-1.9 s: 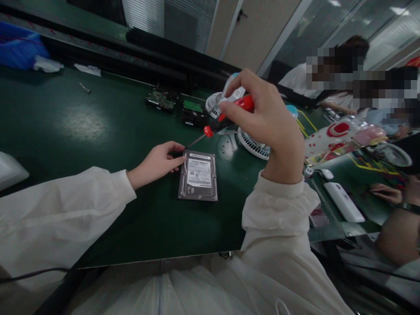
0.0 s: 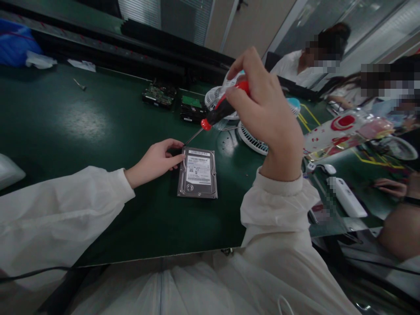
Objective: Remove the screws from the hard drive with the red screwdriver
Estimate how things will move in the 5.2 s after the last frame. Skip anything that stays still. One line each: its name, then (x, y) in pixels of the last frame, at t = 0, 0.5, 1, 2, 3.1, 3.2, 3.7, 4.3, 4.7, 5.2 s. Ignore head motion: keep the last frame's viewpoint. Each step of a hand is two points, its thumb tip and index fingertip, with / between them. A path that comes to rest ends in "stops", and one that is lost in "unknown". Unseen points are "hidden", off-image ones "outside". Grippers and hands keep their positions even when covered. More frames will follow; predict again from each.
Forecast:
left hand: (187, 157)/(185, 147) (187, 157)/(186, 147) (187, 157)/(186, 147) (186, 157)/(184, 147) (187, 157)/(184, 147) (187, 157)/(184, 147) (185, 151)/(184, 146) (181, 148)/(183, 149) stops
right hand: (227, 88)/(224, 84) (229, 89)/(225, 84) (230, 97)/(227, 80) (218, 105)/(220, 87) (212, 103)/(226, 91) (215, 103)/(226, 91) (214, 106)/(223, 92) (213, 98)/(222, 91) (216, 97)/(222, 88) (217, 101)/(220, 91)

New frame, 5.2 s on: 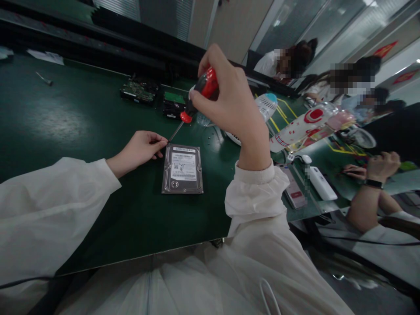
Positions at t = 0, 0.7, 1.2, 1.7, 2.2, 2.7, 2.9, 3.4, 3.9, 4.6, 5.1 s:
right hand: (196, 94)/(199, 85) (197, 91)/(201, 85) (197, 100)/(196, 82) (202, 99)/(196, 82) (204, 84)/(198, 76) (200, 78)/(198, 82) (202, 86)/(197, 80) (196, 82)/(198, 80) (203, 84)/(197, 84) (197, 85)/(198, 82) (204, 90)/(193, 77)

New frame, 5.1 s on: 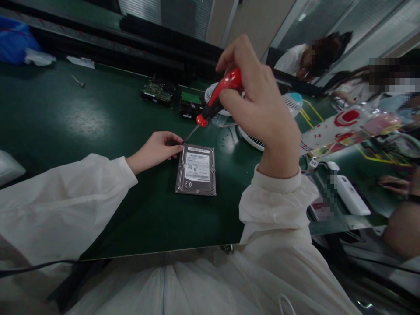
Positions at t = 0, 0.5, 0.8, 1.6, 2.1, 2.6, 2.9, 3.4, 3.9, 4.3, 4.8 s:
right hand: (225, 90)/(215, 77) (221, 76)/(216, 76) (223, 83)/(217, 76) (222, 77)/(216, 73) (216, 73)/(216, 66) (219, 86)/(218, 76) (223, 81)/(222, 74) (220, 85)/(221, 76) (214, 86)/(221, 78) (215, 97)/(223, 90) (219, 105)/(218, 87)

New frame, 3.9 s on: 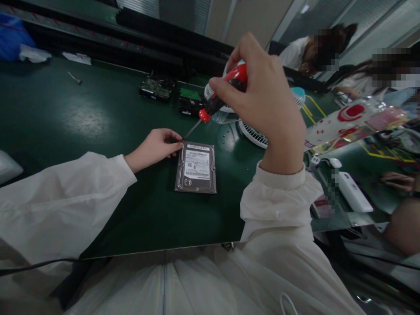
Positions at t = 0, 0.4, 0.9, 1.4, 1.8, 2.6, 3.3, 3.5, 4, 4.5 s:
right hand: (214, 81)/(221, 72) (214, 92)/(223, 84) (219, 100)/(218, 82) (217, 92)/(216, 73) (213, 90)/(224, 70) (215, 86)/(224, 83) (214, 87)/(224, 81) (218, 93)/(221, 80) (212, 83)/(217, 76) (220, 94)/(218, 71)

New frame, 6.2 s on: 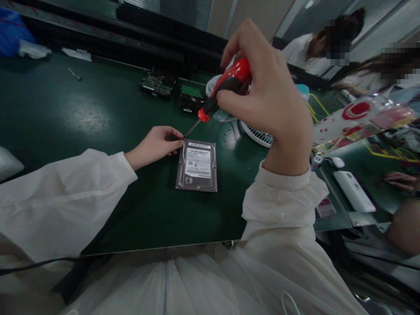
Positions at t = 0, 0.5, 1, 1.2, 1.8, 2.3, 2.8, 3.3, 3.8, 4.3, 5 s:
right hand: (222, 93)/(220, 75) (215, 80)/(224, 74) (222, 82)/(228, 75) (223, 89)/(225, 71) (217, 85)/(227, 74) (221, 92)/(224, 60) (216, 81)/(228, 72) (216, 81)/(223, 68) (221, 97)/(226, 78) (222, 96)/(226, 79) (213, 87)/(218, 78)

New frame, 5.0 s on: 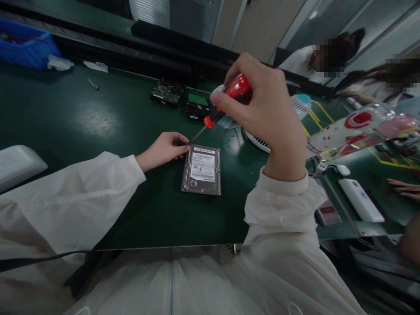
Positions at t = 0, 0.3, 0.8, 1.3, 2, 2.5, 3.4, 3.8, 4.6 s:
right hand: (219, 99)/(224, 90) (220, 102)/(222, 88) (219, 94)/(226, 92) (225, 96)/(226, 88) (223, 94)/(223, 87) (225, 99)/(222, 84) (225, 96)/(230, 87) (228, 98)/(234, 89) (229, 98)/(233, 91)

